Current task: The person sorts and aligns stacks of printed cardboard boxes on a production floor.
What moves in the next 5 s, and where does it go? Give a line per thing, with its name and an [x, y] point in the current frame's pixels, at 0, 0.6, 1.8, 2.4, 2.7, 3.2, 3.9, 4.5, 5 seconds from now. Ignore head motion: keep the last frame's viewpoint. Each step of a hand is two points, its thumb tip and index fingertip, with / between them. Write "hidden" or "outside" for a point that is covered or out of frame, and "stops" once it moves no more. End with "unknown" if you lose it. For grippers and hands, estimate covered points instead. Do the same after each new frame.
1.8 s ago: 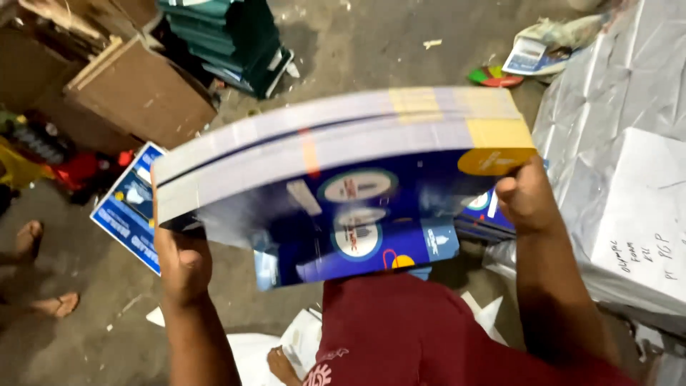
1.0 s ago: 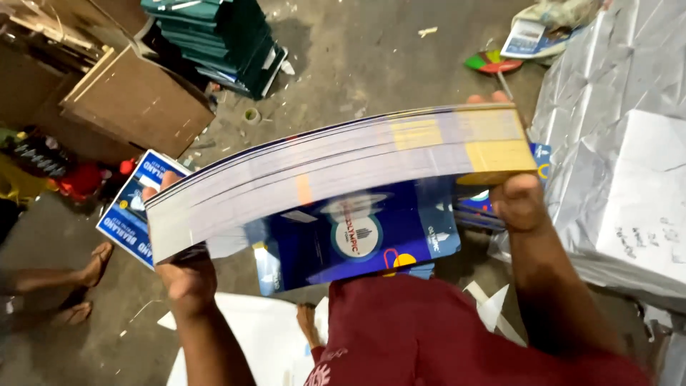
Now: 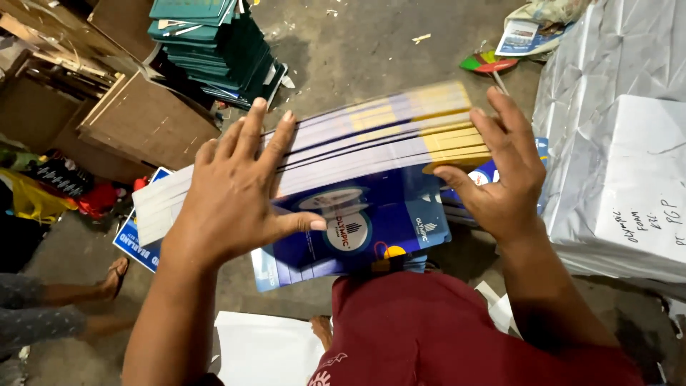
stack of flat blue printed cardboard boxes: [311, 166] [315, 161] [314, 172] [333, 170] [335, 148] [316, 176] stops
left hand: [326, 231]/[288, 115] [320, 209]/[279, 104] [321, 186]/[272, 124] [335, 194]/[296, 121] [299, 173]/[264, 113] [348, 186]/[302, 136] [346, 189]/[299, 139] stops
right hand: [431, 172]/[475, 112] [433, 187]/[490, 111] [434, 173]/[436, 108] [435, 200]/[465, 134] [417, 212]/[465, 157] [444, 189]/[456, 127] [429, 228]/[473, 154] [427, 229]/[469, 158] [430, 209]/[469, 145]

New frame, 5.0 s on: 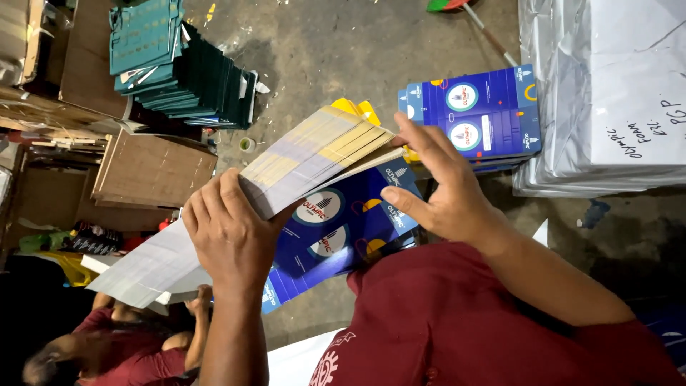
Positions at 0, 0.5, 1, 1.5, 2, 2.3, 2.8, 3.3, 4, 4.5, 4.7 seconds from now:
right hand: [385, 194]/[399, 116] [381, 206]/[395, 127] [383, 196]/[397, 118] [377, 209]/[393, 128] [381, 214]/[397, 134] [382, 217]/[402, 139] [383, 216]/[402, 142] [387, 211]/[404, 146] [384, 212]/[403, 145] [381, 209]/[398, 137] [381, 207]/[397, 139]

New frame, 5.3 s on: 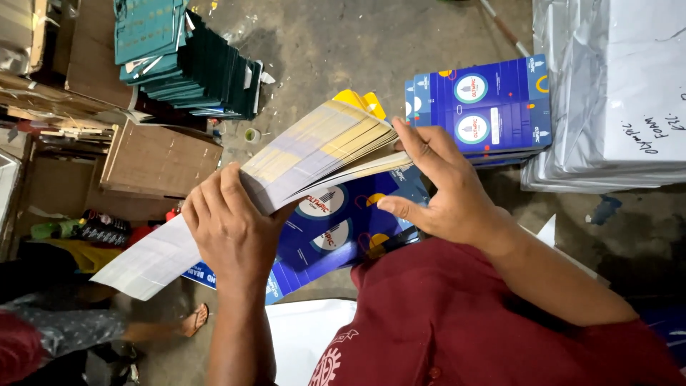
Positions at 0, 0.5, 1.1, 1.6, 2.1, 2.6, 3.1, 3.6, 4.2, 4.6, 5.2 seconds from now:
right hand: [380, 208]/[397, 120] [379, 214]/[398, 128] [379, 206]/[394, 119] [380, 213]/[396, 128] [378, 208]/[395, 113] [377, 218]/[393, 129] [381, 207]/[397, 136] [375, 219]/[390, 126] [383, 208]/[392, 140] [373, 219]/[388, 126] [376, 218]/[387, 131]

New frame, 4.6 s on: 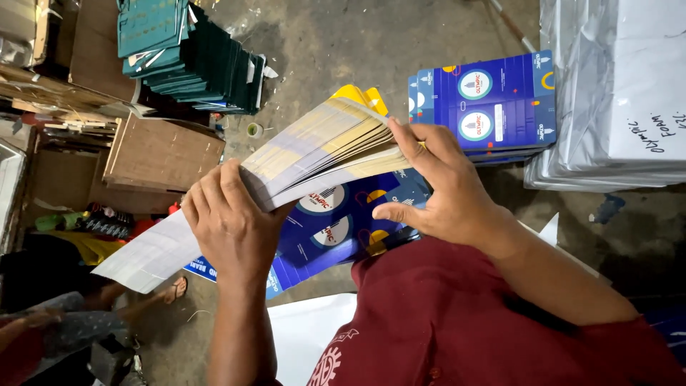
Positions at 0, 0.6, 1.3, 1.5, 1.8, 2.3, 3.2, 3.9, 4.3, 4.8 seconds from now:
left hand: [305, 188]/[231, 161] [299, 189]/[227, 158] [298, 187]/[228, 158] [299, 187]/[229, 159] [300, 189]/[231, 161] [302, 190]/[231, 162] [299, 185]/[229, 163] [297, 189]/[230, 163] [290, 184]/[228, 165] [289, 181]/[225, 163]
right hand: [375, 217]/[393, 122] [379, 215]/[392, 128] [371, 221]/[390, 123] [371, 222]/[390, 126] [372, 221]/[390, 125] [372, 217]/[391, 108] [371, 227]/[386, 128] [366, 221]/[381, 113] [366, 235]/[381, 126] [367, 236]/[381, 134]

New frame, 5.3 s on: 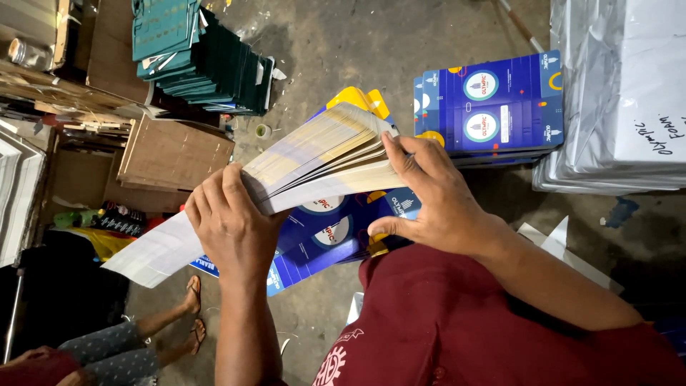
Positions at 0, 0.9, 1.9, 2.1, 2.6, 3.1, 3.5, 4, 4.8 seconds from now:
right hand: [372, 236]/[386, 137] [368, 232]/[385, 125] [372, 233]/[384, 137] [372, 224]/[384, 146] [368, 234]/[383, 126] [368, 239]/[381, 130] [369, 238]/[382, 135] [366, 235]/[377, 124] [368, 242]/[378, 137]

